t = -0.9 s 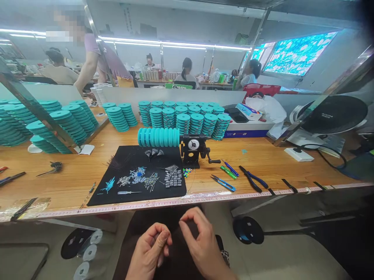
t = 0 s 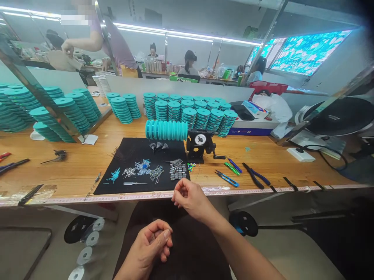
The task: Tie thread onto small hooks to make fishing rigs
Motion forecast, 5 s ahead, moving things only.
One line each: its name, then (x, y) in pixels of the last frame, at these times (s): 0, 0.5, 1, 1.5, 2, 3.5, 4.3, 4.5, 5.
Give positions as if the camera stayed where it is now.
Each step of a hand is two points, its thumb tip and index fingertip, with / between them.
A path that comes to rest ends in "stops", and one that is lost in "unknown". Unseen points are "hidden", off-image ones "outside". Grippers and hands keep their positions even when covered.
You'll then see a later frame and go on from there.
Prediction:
thin fishing line with small blue fitting: (171, 229) (184, 233) (186, 235) stops
small silver wire threader: (175, 199) (190, 238) (192, 231) (189, 232) (190, 233) (187, 231) (188, 231) (190, 231) (189, 210)
left hand: (173, 231)/(170, 234) (186, 234)/(183, 239) (191, 237)/(186, 243) (190, 239)/(185, 247) (191, 238)/(185, 248) (188, 237)/(182, 249) (189, 234)/(184, 245) (190, 237)/(185, 248) (188, 235)/(184, 245)
right hand: (176, 192)/(176, 194) (190, 234)/(192, 228) (191, 227)/(195, 228) (190, 227)/(196, 229) (190, 231)/(198, 236) (190, 229)/(200, 248) (191, 227)/(202, 241) (192, 227)/(204, 242) (191, 206)/(198, 217)

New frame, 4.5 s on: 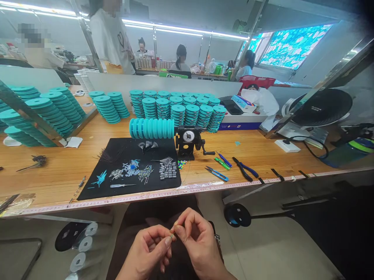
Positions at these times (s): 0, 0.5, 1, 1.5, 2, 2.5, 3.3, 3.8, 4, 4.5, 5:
thin fishing line with small blue fitting: (172, 236) (171, 235) (162, 224) (163, 214) (165, 219) (167, 220) (161, 223) (160, 223) (164, 224) (169, 223) (169, 223)
small silver wire threader: (173, 229) (173, 208) (164, 192) (157, 180) stops
left hand: (176, 235)/(172, 247) (174, 233)/(171, 243) (163, 222)/(162, 226) (162, 215)/(160, 215) (163, 216)/(162, 216) (164, 220)/(165, 224) (167, 222)/(168, 228) stops
right hand: (177, 225)/(190, 239) (177, 204)/(184, 215) (162, 183)/(151, 185) (165, 221)/(163, 231) (168, 219)/(172, 228) (170, 223)/(175, 230) stops

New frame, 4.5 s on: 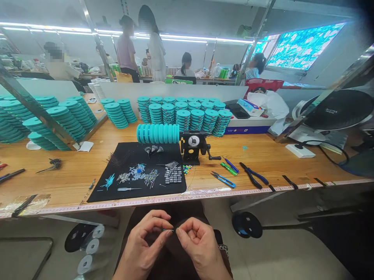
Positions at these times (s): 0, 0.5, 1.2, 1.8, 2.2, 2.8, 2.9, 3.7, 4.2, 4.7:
thin fishing line with small blue fitting: (174, 229) (174, 230) (171, 229) (160, 224) (164, 233) (175, 237) stops
small silver wire threader: (162, 185) (162, 185) (162, 185) (162, 188) (162, 191) (176, 232) stops
left hand: (171, 231)/(173, 232) (171, 230)/(173, 234) (170, 228)/(170, 236) (161, 227)/(162, 218) (166, 232)/(165, 234) (177, 236)/(174, 247) stops
right hand: (176, 228)/(180, 240) (174, 228)/(178, 240) (172, 232)/(175, 241) (160, 182)/(160, 183) (164, 192)/(161, 192) (175, 228)/(180, 226) stops

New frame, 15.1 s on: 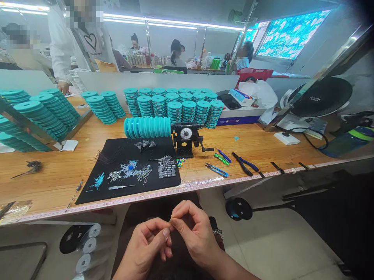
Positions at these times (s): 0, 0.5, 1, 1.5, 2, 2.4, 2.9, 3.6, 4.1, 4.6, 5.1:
thin fishing line with small blue fitting: (170, 227) (171, 228) (169, 226) (170, 226) (172, 226) (161, 224) (158, 218) (164, 220) (163, 221) (169, 220) (168, 219)
small silver wire threader: (170, 222) (171, 223) (170, 221) (171, 220) (174, 217) (164, 195) (155, 176) stops
left hand: (173, 228)/(172, 238) (174, 229)/(174, 229) (172, 226)/(169, 239) (174, 226)/(169, 238) (174, 226)/(171, 236) (162, 224)/(162, 226) (157, 221)/(161, 222) (160, 216)/(160, 216) (166, 222)/(166, 225) (168, 223)/(171, 221) (166, 220)/(167, 223)
right hand: (172, 219)/(175, 225) (174, 214)/(177, 220) (173, 216)/(176, 222) (174, 215)/(177, 220) (177, 211)/(179, 217) (153, 183)/(152, 186) (158, 210)/(148, 215) (167, 219)/(171, 226) (166, 223)/(170, 230) (170, 218)/(176, 229) (170, 219)/(176, 229)

